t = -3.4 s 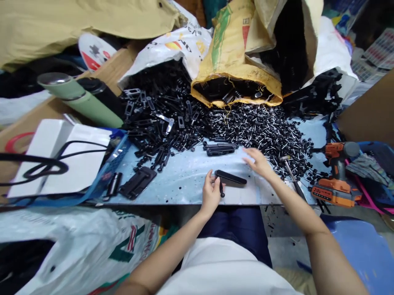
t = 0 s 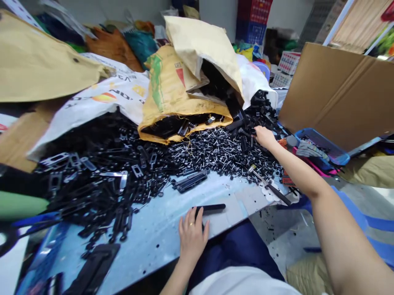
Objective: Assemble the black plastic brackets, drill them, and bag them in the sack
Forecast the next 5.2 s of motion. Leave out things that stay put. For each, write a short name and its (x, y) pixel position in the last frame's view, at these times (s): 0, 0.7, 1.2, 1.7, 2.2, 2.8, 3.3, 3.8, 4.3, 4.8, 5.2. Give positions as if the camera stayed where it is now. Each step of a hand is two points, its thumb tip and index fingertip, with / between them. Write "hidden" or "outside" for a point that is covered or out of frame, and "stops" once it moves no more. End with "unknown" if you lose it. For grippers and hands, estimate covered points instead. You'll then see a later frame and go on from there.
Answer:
black hinged plastic bracket: (209, 209) (217, 209) (210, 212) (210, 217) (217, 207) (217, 207) (217, 207) (218, 206) (224, 204) (229, 222) (192, 185)
black plastic channel arm: (254, 135) (240, 204) (238, 214) (232, 212) (237, 207) (237, 207) (237, 207) (239, 206) (235, 209) (232, 224) hidden
left hand: (203, 221)/(203, 209) (213, 213)/(216, 205) (219, 209)/(220, 202) (227, 219)/(220, 209) (218, 174)/(219, 171) (194, 193)/(194, 190) (189, 217)/(192, 216) (200, 212)/(201, 212) (227, 206)/(217, 207) (222, 246)/(222, 208) (204, 181)/(196, 171)
right hand: (253, 136)/(254, 132) (241, 198)/(238, 193) (238, 218)/(239, 212) (231, 214)/(233, 208) (242, 173)/(240, 167) (227, 164)/(226, 164) (230, 195)/(233, 196) (231, 203)/(227, 201) (237, 210)/(246, 200) (208, 200)/(202, 195) (229, 126)/(225, 121)

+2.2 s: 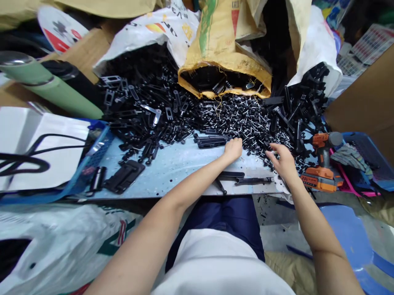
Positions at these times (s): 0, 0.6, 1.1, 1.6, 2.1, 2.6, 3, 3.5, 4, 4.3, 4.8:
black hinged plastic bracket: (230, 175) (230, 175) (230, 175) (229, 174) (235, 175) (236, 190) (212, 146) (211, 151) stops
black plastic channel arm: (254, 180) (254, 180) (254, 180) (251, 181) (246, 182) (243, 191) hidden hidden hidden hidden hidden
flat black plastic plate: (274, 101) (274, 101) (274, 101) (274, 101) (274, 101) (274, 101) (267, 102) (257, 103) (235, 171) (236, 170) (228, 167)
black slotted plastic link: hidden hidden hidden hidden hidden hidden (166, 109) (165, 110) (213, 170) (220, 167) (218, 169)
left hand: (239, 146)/(240, 144) (212, 152)/(213, 150) (202, 171)/(205, 172) (212, 171)/(213, 172) (238, 177)/(228, 175) (226, 206)/(236, 175) (224, 147)/(219, 134) (171, 121)/(173, 121) (211, 175)/(211, 169) (222, 169)/(224, 161) (220, 170)/(224, 159)
right hand: (265, 152)/(264, 146) (251, 139)/(250, 139) (246, 168)/(246, 171) (243, 177)/(239, 174) (246, 185)/(257, 181) (224, 163)/(219, 157) (268, 101)/(265, 94) (253, 101)/(252, 95) (236, 177)/(228, 170) (231, 163)/(227, 156) (229, 172)/(224, 156)

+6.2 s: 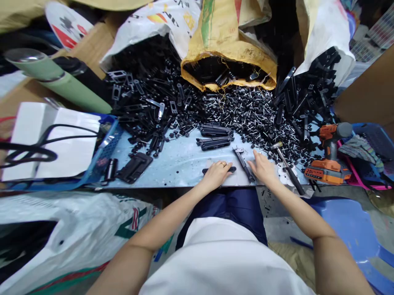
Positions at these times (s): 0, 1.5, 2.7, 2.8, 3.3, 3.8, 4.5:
flat black plastic plate: (222, 170) (237, 171) (228, 169) (229, 170) (232, 170) (237, 184) (224, 151)
black plastic channel arm: (244, 165) (251, 175) (251, 175) (251, 175) (253, 175) (255, 186) hidden
left hand: (230, 172)/(232, 165) (253, 144)/(255, 145) (212, 170)/(217, 167) (210, 170)/(217, 167) (221, 174)/(225, 167) (237, 180)/(229, 179) (220, 157)/(222, 150)
right hand: (249, 161)/(249, 154) (262, 147)/(262, 145) (249, 153)/(248, 153) (244, 155)/(244, 154) (239, 176)/(238, 171) (255, 183)/(259, 182) (228, 100)/(228, 97)

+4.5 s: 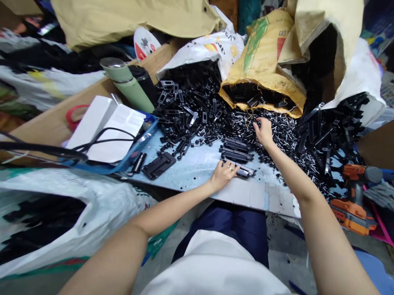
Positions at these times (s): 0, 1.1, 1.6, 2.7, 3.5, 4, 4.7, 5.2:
flat black plastic plate: (243, 170) (233, 169) stops
flat black plastic plate: (258, 125) (264, 179) (263, 190) (254, 181) (247, 190) (245, 189) (239, 191) (243, 193)
black slotted plastic link: hidden (204, 123) (245, 183) (247, 181) (234, 181) (237, 200) hidden hidden
black plastic channel arm: hidden hidden hidden hidden hidden (318, 152) (258, 201) (262, 202)
left hand: (236, 174)/(239, 168) (209, 124)/(207, 124) (239, 186)/(245, 181) (244, 184)/(249, 174) (233, 179)/(235, 168) (236, 187)/(244, 182) (249, 204)/(247, 190) (263, 179)/(262, 174)
right hand: (254, 123)/(255, 120) (270, 152)/(255, 159) (259, 177)/(268, 170) (252, 184)/(247, 170) (247, 172)/(246, 163) (314, 161)/(315, 157) (256, 203)/(257, 197) (267, 180)/(268, 178)

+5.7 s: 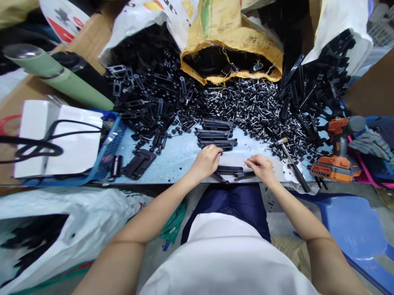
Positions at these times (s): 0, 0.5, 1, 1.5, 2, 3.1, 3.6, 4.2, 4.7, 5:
flat black plastic plate: (230, 170) (226, 169) (227, 168) (234, 168) (240, 217) (213, 159) stops
black slotted plastic link: (218, 177) (217, 176) (219, 176) (221, 192) (225, 219) hidden hidden hidden hidden hidden
black plastic channel arm: (249, 175) (252, 174) (254, 172) (250, 173) (257, 225) hidden hidden hidden hidden hidden
flat black plastic plate: hidden hidden hidden hidden hidden (288, 107) (290, 102) (251, 162) (248, 167) (249, 167)
black slotted plastic link: hidden hidden hidden hidden hidden hidden (166, 90) (225, 167) (238, 165) (238, 165)
left hand: (219, 153)/(223, 152) (209, 165)/(213, 168) (209, 167)/(215, 166) (233, 174)/(233, 164) (224, 201)/(229, 207) (190, 120)/(183, 115) (171, 90)/(162, 80) (222, 170)/(227, 163) (239, 170)/(244, 160) (239, 169)/(244, 159)
right hand: (246, 161)/(247, 164) (240, 170)/(237, 168) (243, 178)/(239, 167) (245, 177)/(245, 167) (258, 224)/(252, 211) (280, 99)/(292, 97) (285, 104)/(288, 102) (248, 167)/(252, 154) (247, 166)/(240, 152) (249, 167)/(241, 153)

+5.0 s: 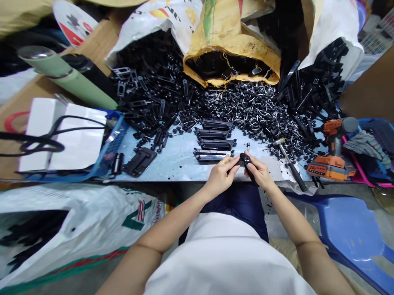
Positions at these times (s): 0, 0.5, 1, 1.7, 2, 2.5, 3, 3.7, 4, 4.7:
flat black plastic plate: (247, 165) (245, 166) (239, 173) (230, 163) (228, 168) (222, 172) (240, 167) (235, 169) stops
black slotted plastic link: (237, 162) (239, 168) (231, 174) (224, 179) hidden hidden hidden hidden (226, 177) (228, 178)
black plastic channel arm: hidden hidden (297, 122) (253, 167) (253, 175) (245, 176) (254, 173) (252, 173) (256, 171) (257, 172)
left hand: (238, 166)/(243, 157) (238, 167)/(243, 155) (229, 177)/(235, 164) (226, 165)/(233, 161) (226, 171)/(232, 165) (237, 180)/(234, 170) (242, 171)/(243, 165) (231, 170)/(232, 165) (224, 169)/(225, 165) (228, 178)/(226, 163)
right hand: (247, 165)/(240, 151) (244, 173)/(242, 154) (295, 126)/(292, 120) (253, 165)/(252, 159) (250, 176)/(251, 173) (243, 179)/(245, 176) (252, 171)/(252, 165) (247, 167)/(244, 167) (248, 168)/(246, 168) (247, 163)/(245, 167)

